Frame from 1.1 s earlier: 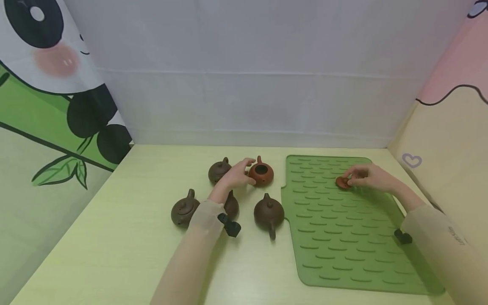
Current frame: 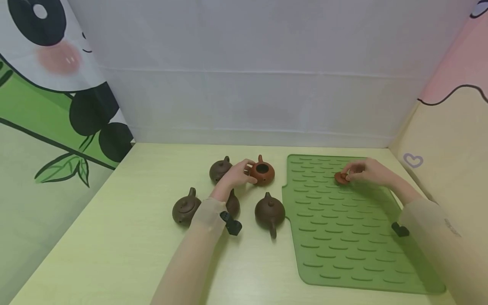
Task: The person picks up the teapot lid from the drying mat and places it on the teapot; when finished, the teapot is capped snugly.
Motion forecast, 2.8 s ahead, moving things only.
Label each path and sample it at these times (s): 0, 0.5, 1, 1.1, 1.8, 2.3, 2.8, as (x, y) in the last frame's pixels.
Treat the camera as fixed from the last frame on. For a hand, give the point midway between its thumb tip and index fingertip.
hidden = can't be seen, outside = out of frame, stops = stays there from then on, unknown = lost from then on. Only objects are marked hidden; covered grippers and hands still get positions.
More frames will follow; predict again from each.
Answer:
small reddish-brown teapot lid: (342, 178) (316, 165) (283, 160) (279, 160) (263, 166) stops
right hand: (336, 176) (311, 164) (279, 159) (274, 159) (258, 164) stops

